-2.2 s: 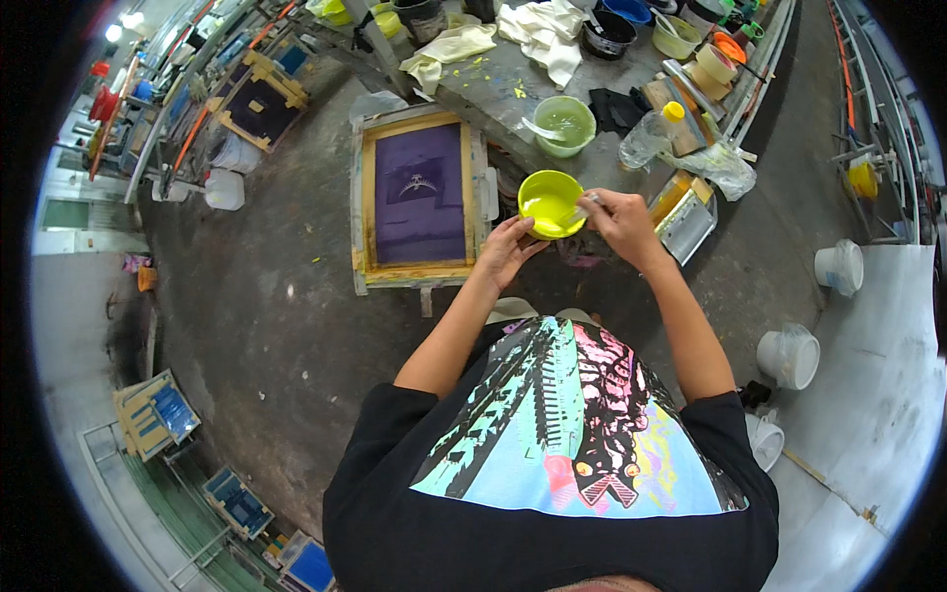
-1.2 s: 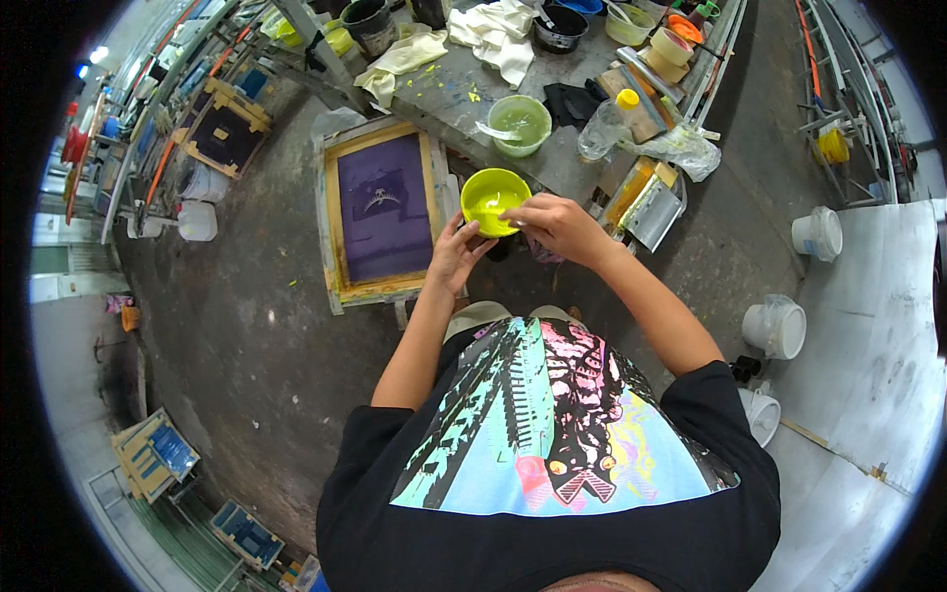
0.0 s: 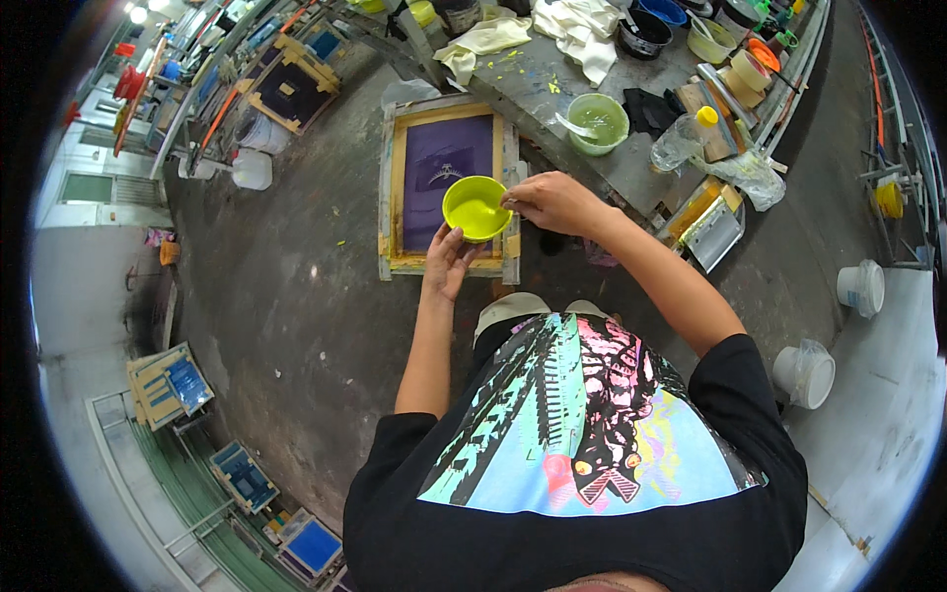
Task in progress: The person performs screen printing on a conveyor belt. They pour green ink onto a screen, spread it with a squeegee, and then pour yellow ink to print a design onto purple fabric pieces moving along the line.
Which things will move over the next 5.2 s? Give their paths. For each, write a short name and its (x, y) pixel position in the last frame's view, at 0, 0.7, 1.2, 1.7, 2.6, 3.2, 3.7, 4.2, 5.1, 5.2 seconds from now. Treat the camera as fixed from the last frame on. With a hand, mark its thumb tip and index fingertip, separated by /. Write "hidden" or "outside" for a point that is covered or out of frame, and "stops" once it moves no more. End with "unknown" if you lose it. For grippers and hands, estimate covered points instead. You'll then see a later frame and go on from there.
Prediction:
yellow ink cup: (476, 209) (441, 223) (409, 217) (432, 200) (412, 207) (408, 208) (450, 166) (538, 60) stops
small ink spatula: (503, 203) (466, 204) (494, 196) (500, 200) (447, 189) (441, 199) (473, 147) (554, 53) stops
left hand: (461, 229)/(460, 216) (442, 242)/(423, 231) (414, 232)/(378, 229) (438, 222)/(388, 208) (403, 225)/(374, 224) (415, 222)/(384, 224) (435, 185)/(438, 182) (479, 57)/(461, 66) (434, 62)/(404, 69) (479, 128)/(446, 113)
right hand: (511, 209)/(505, 201) (490, 196)/(482, 188) (512, 195)/(508, 186) (514, 197)/(511, 191) (462, 191)/(454, 183) (451, 199)/(445, 193) (468, 144)/(478, 107) (605, 280)/(613, 261) (717, 258)/(708, 264) (717, 259)/(712, 263)

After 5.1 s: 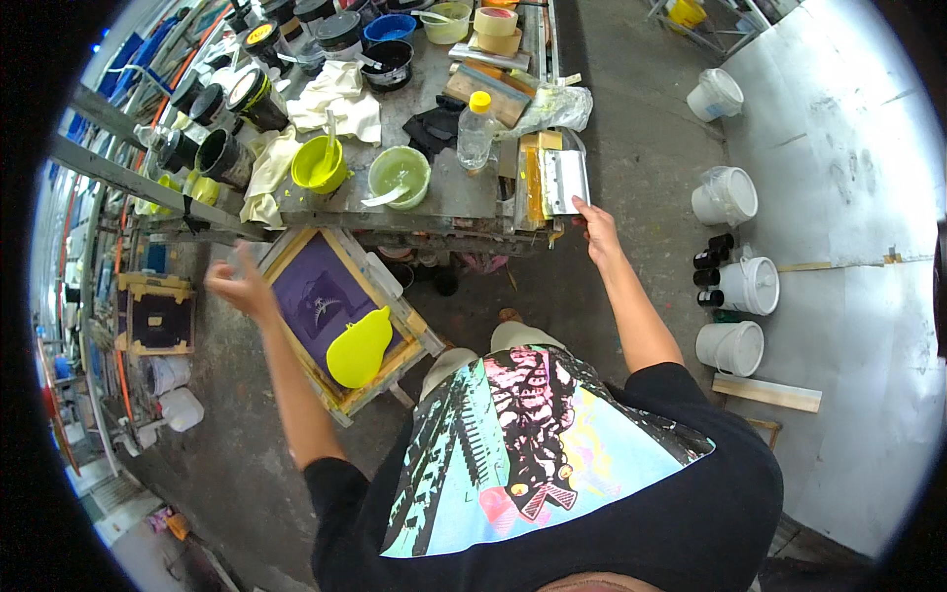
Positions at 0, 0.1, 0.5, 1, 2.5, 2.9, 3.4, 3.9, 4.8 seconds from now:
wooden printing screen with purple mesh: (331, 314) (331, 314) (331, 314) (336, 322) (107, 410) (81, 276) (99, 158) (131, 75) outside
metal-handled squeegee: (562, 181) (558, 183) (426, 336) (395, 566) (128, 478) (80, 343) (91, 193) (126, 96) (182, 7)
left hand: (240, 244)/(223, 268) (311, 276)/(279, 284) (417, 358)/(402, 338) (399, 564)/(402, 567) (131, 482)/(135, 479) (76, 350)/(81, 345) (85, 196)/(93, 193) (127, 95)/(133, 95) (180, 9)/(186, 12)
right hand: (572, 200)/(570, 209) (572, 204)/(571, 208) (449, 330)/(430, 311) (374, 274)/(380, 262) (97, 360)/(97, 346) (83, 259)/(85, 241) (108, 150)/(119, 136) (149, 72)/(161, 61) outside

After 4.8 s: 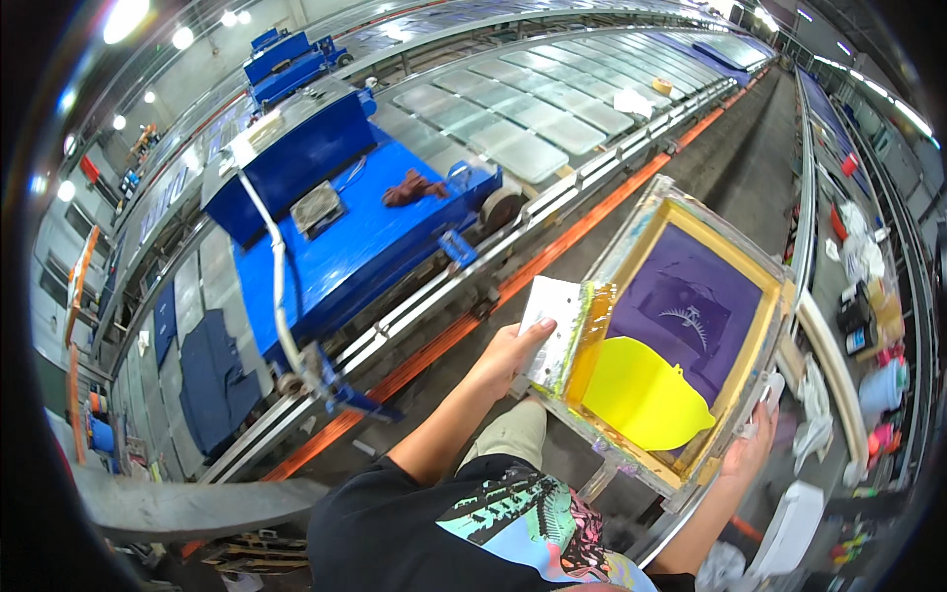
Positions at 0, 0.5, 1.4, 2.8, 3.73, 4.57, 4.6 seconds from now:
wooden printing screen with purple mesh: (673, 340) (743, 196) (770, 126) (784, 91) (791, 86) (816, 103) (817, 103)
metal-handled squeegee: (565, 334) (679, 177) (733, 114) (765, 80) (774, 78) (803, 93) (805, 94)
left hand: (553, 322)/(560, 335) (671, 158)/(672, 180) (730, 107)/(730, 118) (763, 76)/(763, 82) (773, 74)/(772, 78) (803, 90)/(802, 94) (805, 91)/(804, 95)
right hand: (766, 410)/(772, 393) (811, 253)/(809, 251) (807, 156)/(807, 156) (807, 112)/(808, 113) (807, 101)/(808, 101) (825, 114)/(826, 117) (826, 114)/(828, 117)

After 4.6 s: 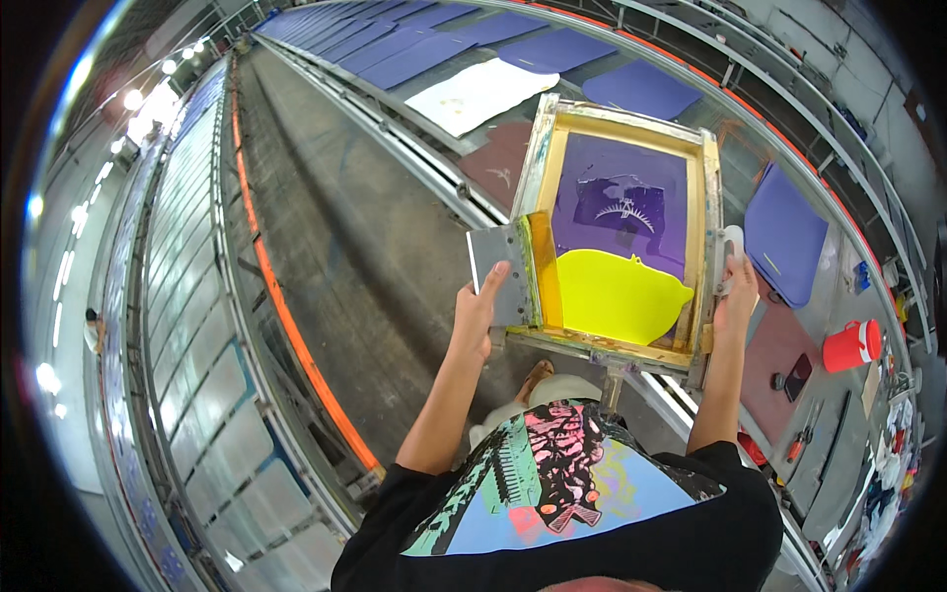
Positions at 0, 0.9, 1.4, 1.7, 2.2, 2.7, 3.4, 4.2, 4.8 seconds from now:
wooden printing screen with purple mesh: (621, 232) (602, 194) (604, 196) stops
metal-handled squeegee: (513, 272) (532, 178) (540, 167) (581, 202) (586, 211) (633, 186) (632, 180) (590, 216) (584, 220)
left hand: (501, 267)/(506, 273) (532, 166)/(530, 178) (540, 159)/(535, 165) (567, 200)/(572, 194) (579, 203)/(587, 208) (618, 174)/(628, 176) (613, 171)/(624, 174) (578, 211)/(591, 214) (569, 218)/(588, 218)
right hand: (730, 266)/(731, 253) (674, 231)/(674, 231) (673, 229)/(673, 229) (669, 235)/(670, 235) stops

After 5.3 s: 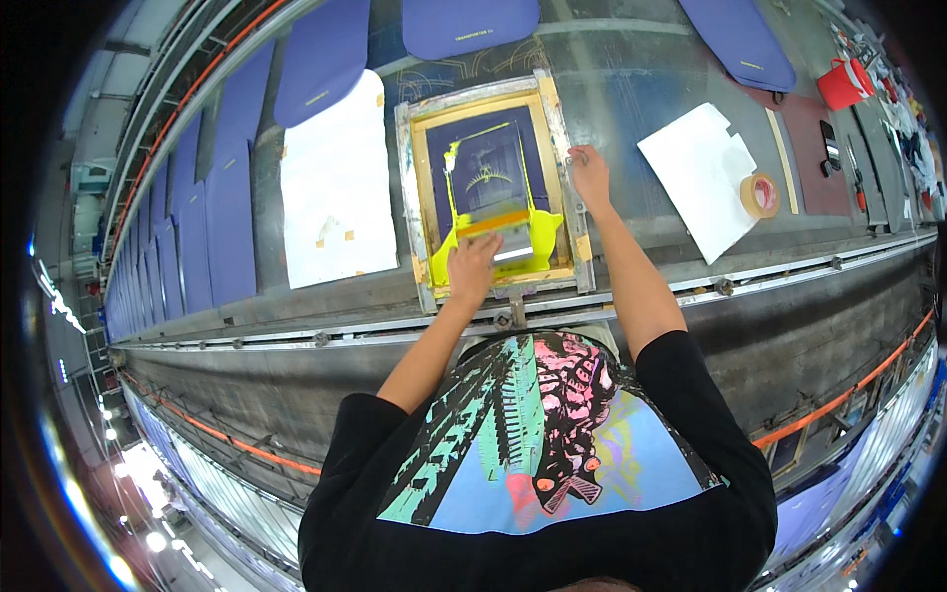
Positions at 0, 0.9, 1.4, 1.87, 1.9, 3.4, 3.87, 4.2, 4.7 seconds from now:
wooden printing screen with purple mesh: (491, 192) (483, 185) (484, 199) (491, 192) (493, 191) (473, 193) stops
metal-handled squeegee: (496, 237) (496, 236) (497, 245) (501, 228) (501, 228) (462, 199) (469, 171) (476, 149) (478, 188)
left hand: (486, 256)/(500, 237) (484, 257)/(498, 233) (487, 264)/(489, 243) (499, 256)/(491, 234) (498, 258)/(490, 236) (451, 215)/(451, 197) (452, 183)/(460, 168) (458, 157)/(466, 144) (458, 193)/(465, 182)
right hand: (575, 150)/(574, 146) (580, 149)/(576, 147) (571, 138)/(564, 134) (560, 138)/(551, 131) (559, 140)/(550, 134) (548, 165)/(544, 162) stops

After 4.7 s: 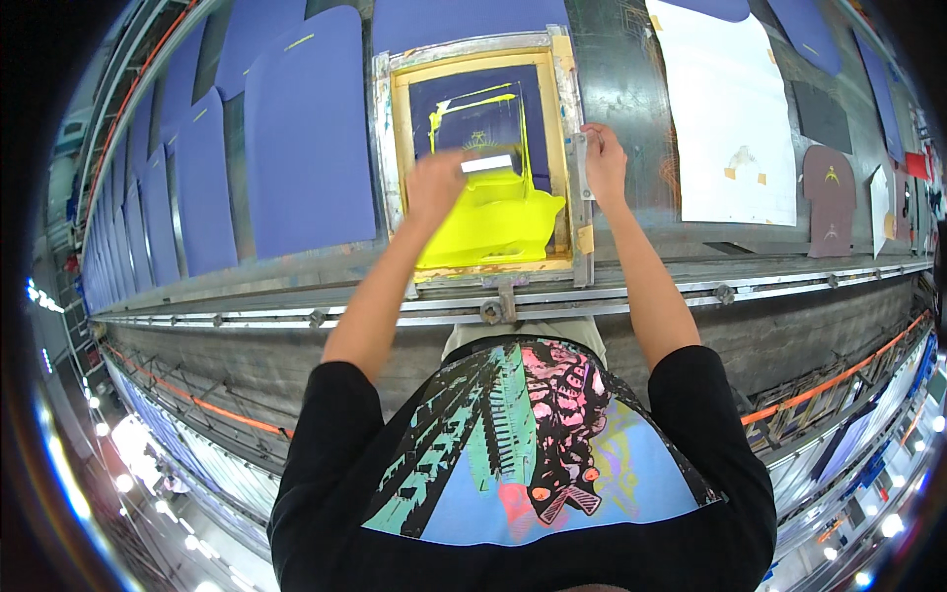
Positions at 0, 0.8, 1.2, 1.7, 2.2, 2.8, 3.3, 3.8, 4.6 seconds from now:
wooden printing screen with purple mesh: (481, 163) (481, 161) (448, 168) (351, 191) (355, 189) (359, 190) stops
metal-handled squeegee: (487, 163) (488, 208) (467, 219) (365, 242) (385, 251) (339, 238) (379, 248) (366, 148) (372, 152)
left hand: (456, 172)/(467, 154) (473, 219)/(489, 205) (451, 244)/(461, 217) (350, 266)/(357, 242) (368, 278)/(380, 253) (329, 259)/(326, 247) (368, 257)/(375, 244) (346, 160)/(356, 147) (351, 165)/(364, 154)
right hand: (591, 133)/(586, 129) (589, 129)/(583, 126) (564, 109)/(559, 104) (437, 155)/(435, 149) (434, 155)/(434, 151) (442, 152)/(441, 149) (448, 151)/(446, 147) stops

